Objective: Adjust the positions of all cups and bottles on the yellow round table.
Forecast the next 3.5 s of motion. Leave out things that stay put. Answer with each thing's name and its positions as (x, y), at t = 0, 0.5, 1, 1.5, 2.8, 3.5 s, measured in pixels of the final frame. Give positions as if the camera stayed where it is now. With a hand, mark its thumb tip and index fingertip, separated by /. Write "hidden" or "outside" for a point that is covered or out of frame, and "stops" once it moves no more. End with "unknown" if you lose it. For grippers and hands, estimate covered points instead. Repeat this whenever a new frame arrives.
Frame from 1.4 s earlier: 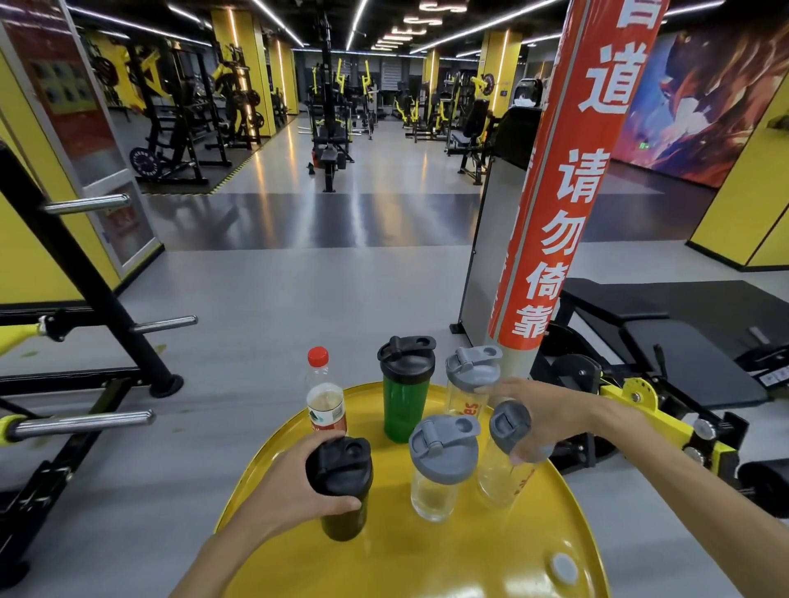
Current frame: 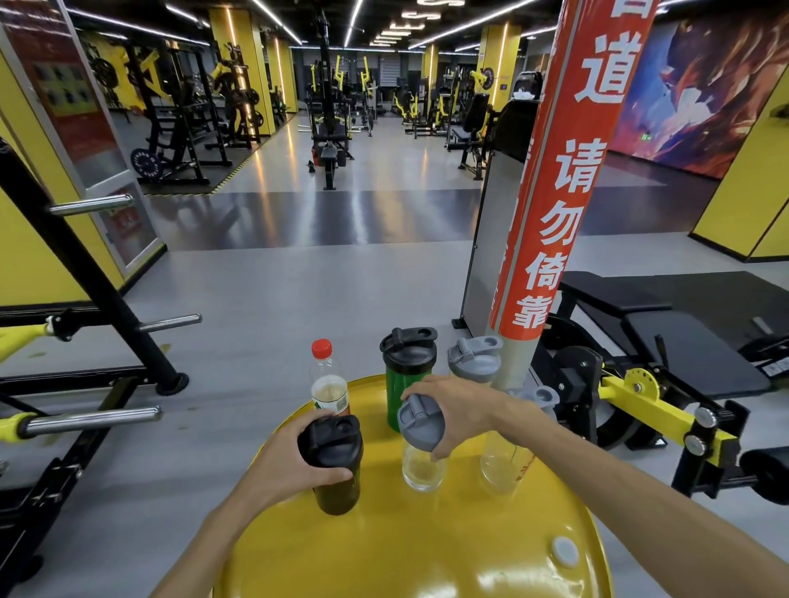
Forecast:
clear gray-lidded shaker with red lettering: (513, 445) (513, 445) (514, 442) (500, 430) (492, 434) (492, 434)
left hand: (351, 476)/(339, 412) (352, 468)/(339, 407) (346, 470)/(324, 399) (353, 477)/(333, 405) (353, 471)/(334, 400) (356, 469)/(341, 400)
right hand: (429, 454)/(407, 398) (427, 451)/(405, 393) (543, 469)/(493, 386) (520, 439)/(487, 380) (419, 446)/(392, 385) (415, 437)/(394, 388)

